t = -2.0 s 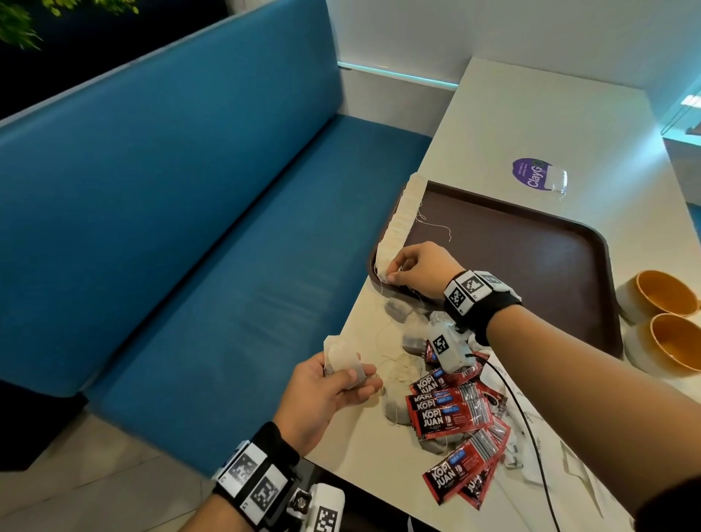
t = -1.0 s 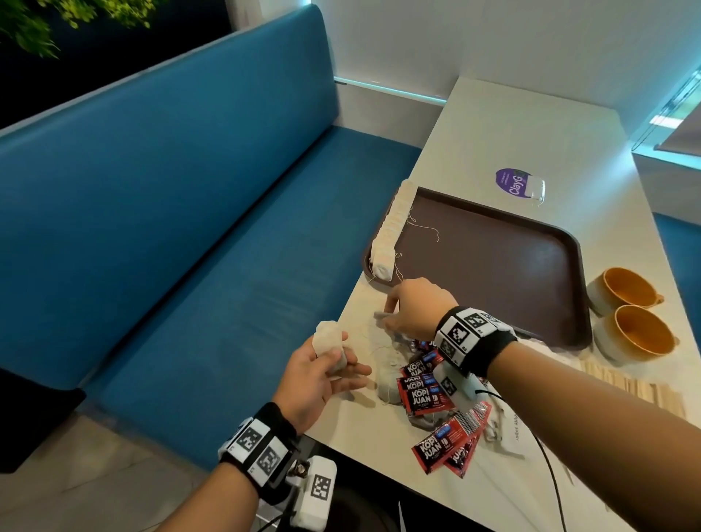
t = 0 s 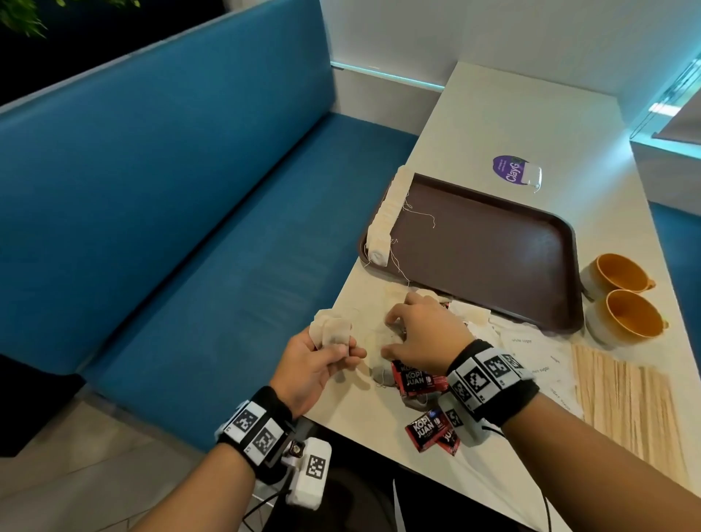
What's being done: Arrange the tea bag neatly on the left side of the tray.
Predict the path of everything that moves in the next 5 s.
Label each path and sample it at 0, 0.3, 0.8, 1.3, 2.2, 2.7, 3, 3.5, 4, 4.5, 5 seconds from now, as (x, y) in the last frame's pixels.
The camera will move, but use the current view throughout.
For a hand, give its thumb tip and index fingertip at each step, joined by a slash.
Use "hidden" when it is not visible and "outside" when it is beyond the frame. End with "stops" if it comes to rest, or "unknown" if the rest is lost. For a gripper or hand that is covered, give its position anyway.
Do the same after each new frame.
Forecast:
grey tea bag: (396, 310) (393, 310) (389, 309) (388, 286) hidden hidden hidden hidden hidden hidden hidden
grey tea bag: (380, 352) (380, 352) (380, 352) (380, 352) (379, 358) (384, 325) (340, 345) hidden hidden hidden hidden
grey tea bag: (382, 374) (382, 374) (382, 374) (382, 374) (382, 374) (382, 374) (382, 374) (382, 374) (381, 346) (337, 345) hidden
left hand: (346, 348)/(351, 342) (346, 344)/(350, 336) (343, 338)/(348, 333) (340, 345)/(347, 322) (348, 352)/(351, 323) (338, 328)/(348, 323) (322, 310)/(356, 325) (340, 335)/(351, 325) (334, 325)/(350, 324) (316, 308)/(358, 324) (347, 337)/(357, 334)
right hand: (380, 348)/(387, 324) (381, 344)/(385, 337) (384, 312)/(379, 298) (393, 289)/(399, 292) (382, 359)/(380, 338) (382, 320)/(392, 323) (343, 346)/(351, 340) (382, 337)/(385, 309) (385, 333)/(392, 329) (344, 352)/(342, 314) (379, 315)/(390, 295)

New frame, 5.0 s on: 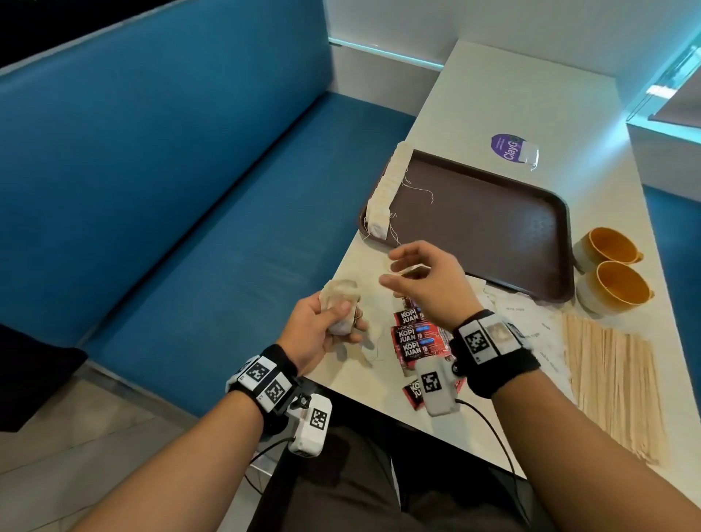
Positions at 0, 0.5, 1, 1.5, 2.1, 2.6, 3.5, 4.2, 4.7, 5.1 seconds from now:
grey tea bag: hidden (423, 274) (423, 274) (412, 273) (399, 266) (345, 305) hidden hidden hidden hidden
grey tea bag: hidden hidden hidden hidden hidden hidden (387, 281) (383, 277) (343, 307) hidden
red Kopi Juan sachet: (412, 317) (412, 317) (405, 326) (396, 328) stops
red Kopi Juan sachet: (419, 295) (419, 295) (412, 300) (396, 301) stops
left hand: (348, 303)/(357, 301) (352, 304)/(356, 303) (349, 305)/(356, 303) (349, 302)/(355, 299) (342, 294)/(354, 296) (341, 286)/(359, 292) (355, 304)/(358, 299) (352, 296)/(355, 293) (328, 277)/(361, 284) (357, 305)/(356, 300)
right hand: (380, 280)/(390, 262) (452, 321)/(453, 302) (412, 303)/(413, 287) (400, 291)/(417, 257) (401, 262)/(403, 265) (347, 299)/(348, 296) (383, 278)/(379, 265) (379, 271)/(392, 272) (342, 299)/(341, 295) (422, 264)/(418, 268)

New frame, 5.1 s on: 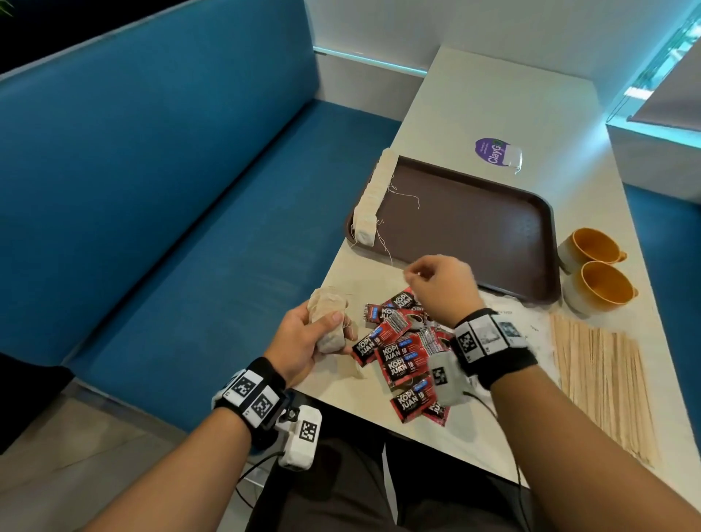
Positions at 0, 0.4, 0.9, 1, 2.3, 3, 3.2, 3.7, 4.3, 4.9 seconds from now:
grey tea bag: hidden (425, 286) (418, 280) (419, 288) (333, 318) hidden hidden hidden hidden hidden
white tea bag: (450, 291) (450, 291) (450, 291) (450, 291) (450, 291) (450, 291) (450, 291) (451, 294) (434, 279) (329, 308)
left hand: (344, 314)/(344, 309) (341, 313)/(345, 310) (343, 311)/(346, 308) (342, 312)/(344, 308) (309, 284)/(344, 302) (345, 314)/(345, 310) (343, 314)/(345, 309) (344, 312)/(345, 309) (342, 307)/(338, 306) (343, 313)/(345, 309)
right hand: (409, 271)/(404, 274) (436, 297)/(418, 274) (433, 304)/(416, 276) (426, 307)/(411, 280) (336, 315)/(341, 319) (384, 284)/(395, 274) (451, 280)/(444, 274) (437, 309)/(434, 299) (432, 279)/(432, 258) (342, 304)/(344, 284)

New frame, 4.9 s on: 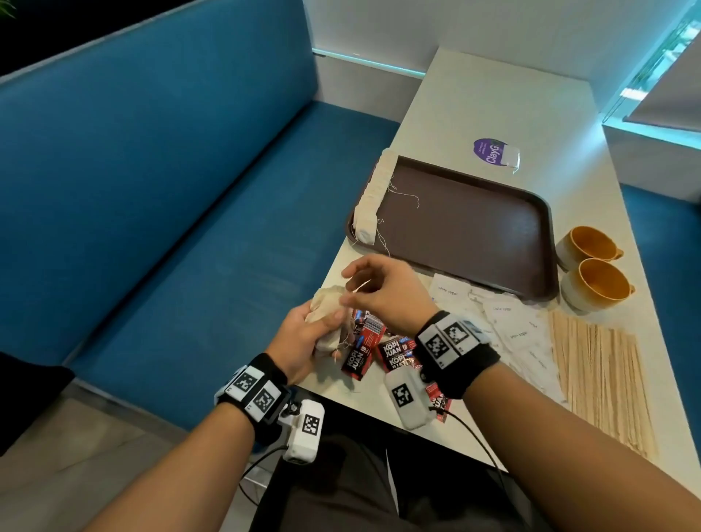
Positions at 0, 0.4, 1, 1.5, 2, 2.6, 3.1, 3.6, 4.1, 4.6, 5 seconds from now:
stack of tea bags: (328, 316) (330, 314) (331, 314) (331, 314) (327, 313) (330, 314) (384, 336) (351, 330) (331, 318) stops
grey tea bag: hidden (442, 311) (446, 314) (449, 323) (454, 321) (460, 321) (394, 322) hidden hidden hidden hidden
red Kopi Juan sachet: (398, 353) (398, 353) (398, 353) (398, 353) (398, 353) (398, 353) (398, 353) (398, 353) (432, 332) (430, 326) (427, 324)
red Kopi Juan sachet: (425, 388) (425, 388) (425, 388) (425, 388) (425, 388) (425, 388) (425, 388) (425, 388) (427, 375) (435, 363) (434, 361)
left hand: (345, 310)/(346, 306) (345, 314)/(346, 307) (349, 312)/(346, 306) (346, 313)/(345, 305) (345, 304)/(343, 303) (343, 304)/(346, 304) (389, 303)/(409, 321) (369, 322)/(364, 319) (355, 312)/(343, 307) (350, 314)/(345, 306) (348, 316)/(345, 308)
right hand: (344, 301)/(346, 282) (435, 316)/(431, 298) (448, 316)/(431, 307) (438, 319)/(444, 311) (453, 301)/(453, 304) (451, 300)/(452, 301) (410, 320)/(410, 314) (419, 350)/(415, 317) (441, 373)/(423, 346) (417, 377)/(413, 358) (410, 358)/(411, 340)

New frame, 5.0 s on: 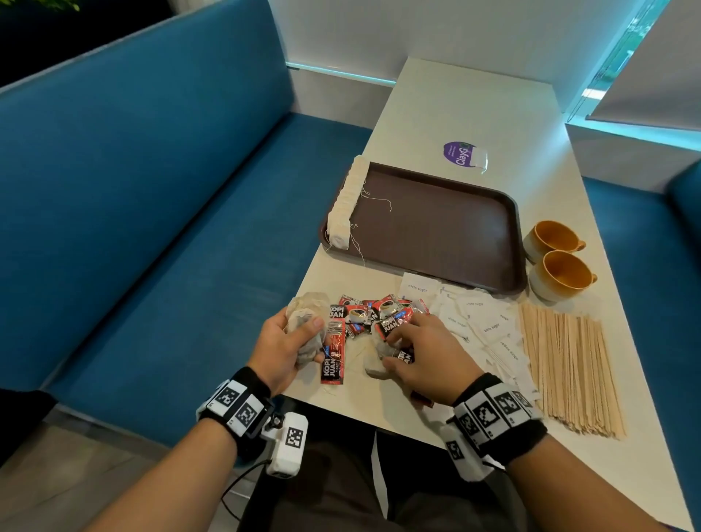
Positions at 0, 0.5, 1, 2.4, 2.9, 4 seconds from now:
grey tea bag: hidden (384, 333) (384, 333) (304, 317) hidden hidden
white tea bag: (377, 366) (377, 366) (377, 366) (377, 366) (374, 368) (378, 279)
red Kopi Juan sachet: (395, 321) (391, 326) hidden (420, 304) stops
right hand: (383, 356)/(385, 340) (382, 328)/(378, 312) (404, 329)/(394, 313) (314, 312)/(317, 305) (379, 378)/(372, 346) (389, 290)/(389, 279)

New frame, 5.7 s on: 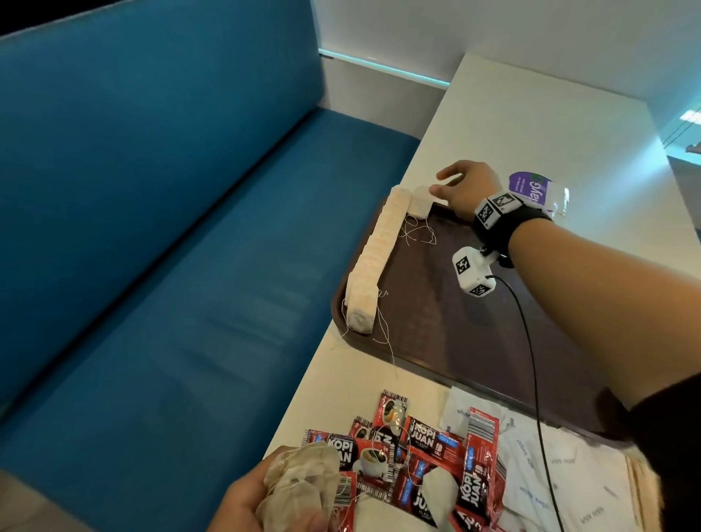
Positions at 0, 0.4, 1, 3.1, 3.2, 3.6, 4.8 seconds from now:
stack of tea bags: hidden (297, 498) (299, 488) hidden hidden hidden (295, 516)
white tea bag: (438, 494) (438, 494) (440, 496) hidden hidden hidden (453, 277)

